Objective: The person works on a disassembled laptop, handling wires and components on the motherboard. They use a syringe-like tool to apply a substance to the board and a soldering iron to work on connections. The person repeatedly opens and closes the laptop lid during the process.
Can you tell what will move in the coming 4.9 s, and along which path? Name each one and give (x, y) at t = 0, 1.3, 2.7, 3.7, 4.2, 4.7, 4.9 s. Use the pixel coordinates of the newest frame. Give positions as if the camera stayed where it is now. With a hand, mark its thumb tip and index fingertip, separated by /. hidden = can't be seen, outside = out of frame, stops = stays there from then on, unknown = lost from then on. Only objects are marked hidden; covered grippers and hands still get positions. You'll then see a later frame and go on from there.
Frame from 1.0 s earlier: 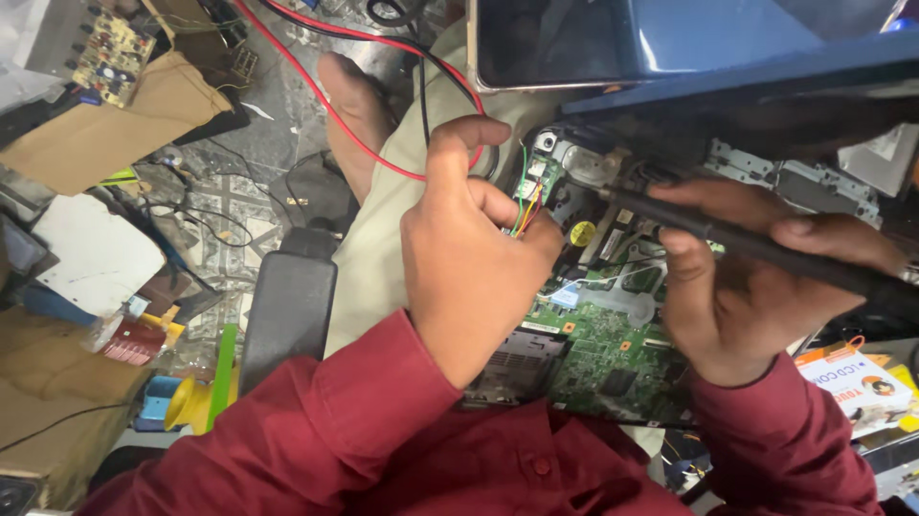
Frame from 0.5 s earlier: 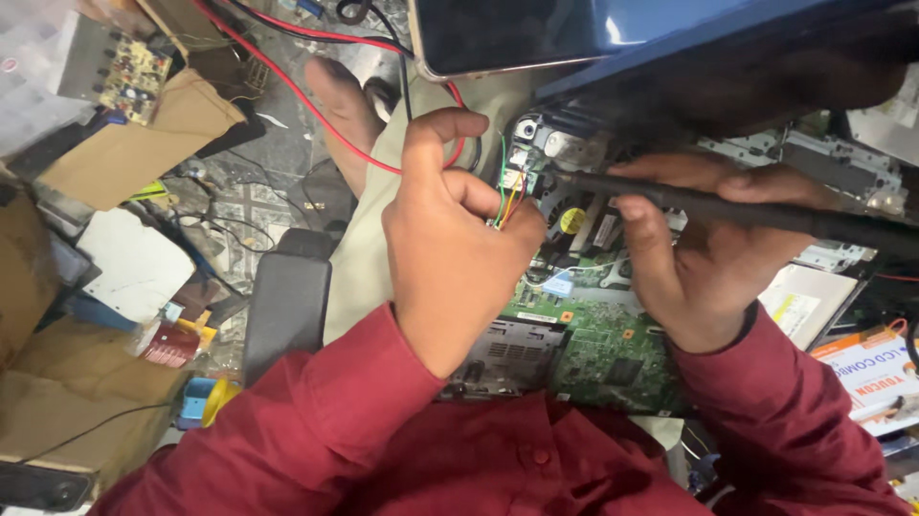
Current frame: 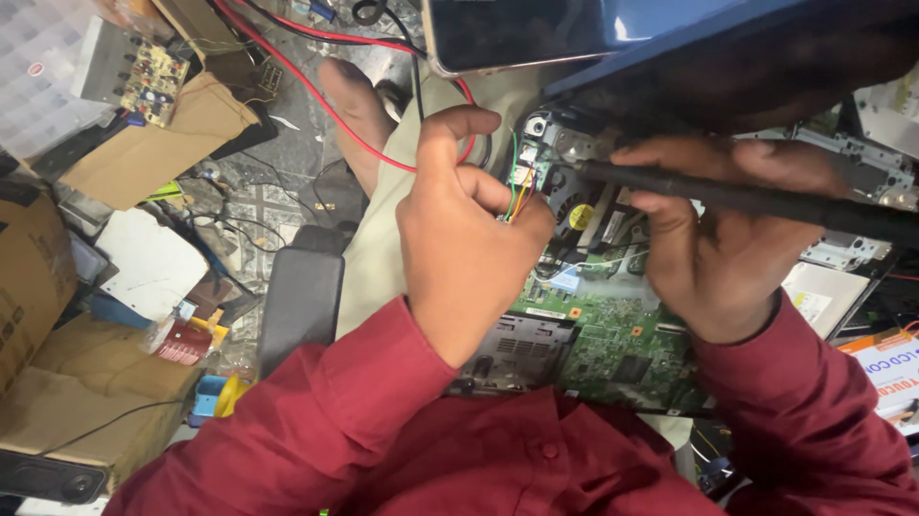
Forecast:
black soldering iron: (732, 196) (711, 188) (704, 161) (753, 204) (732, 215) stops
right hand: (652, 192)/(741, 156) (624, 183)/(708, 131) (607, 177)/(684, 98) (675, 201)/(819, 173) (647, 205)/(757, 196) (618, 205)/(721, 186) (615, 207)/(711, 186)

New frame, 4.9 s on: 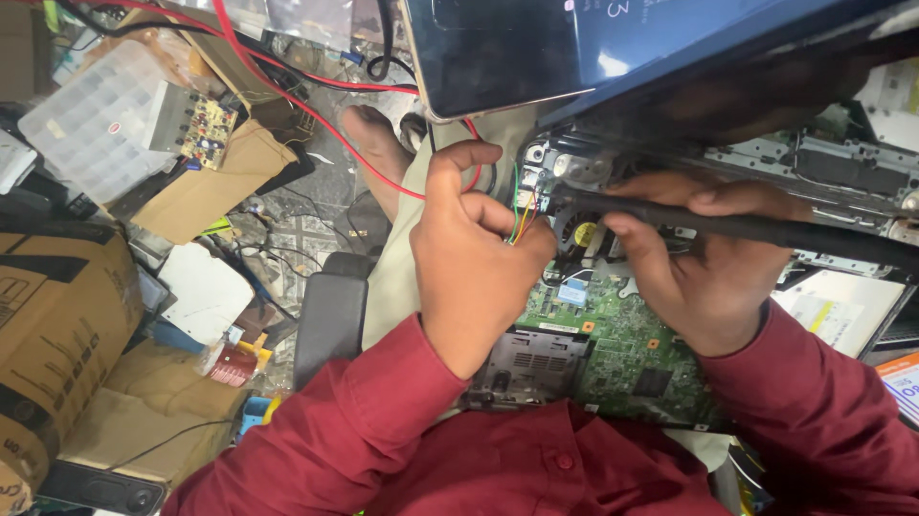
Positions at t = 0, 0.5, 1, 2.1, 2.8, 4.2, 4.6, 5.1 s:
black soldering iron: (725, 226) (724, 225) (727, 232) (721, 275) (707, 269) (713, 280) (774, 310) (748, 340)
left hand: (534, 223)/(492, 157) (535, 221)/(492, 155) (535, 221)/(492, 155) (535, 224)/(490, 159) (535, 224)/(490, 156) (541, 228)/(487, 162) (515, 205)/(480, 169) (487, 186)/(477, 198)
right hand: (616, 224)/(703, 202) (616, 221)/(701, 201) (629, 214)/(720, 202) (651, 250)/(732, 253) (617, 244)/(689, 247) (640, 255)/(733, 267) (714, 287)/(798, 270) (682, 324)/(770, 337)

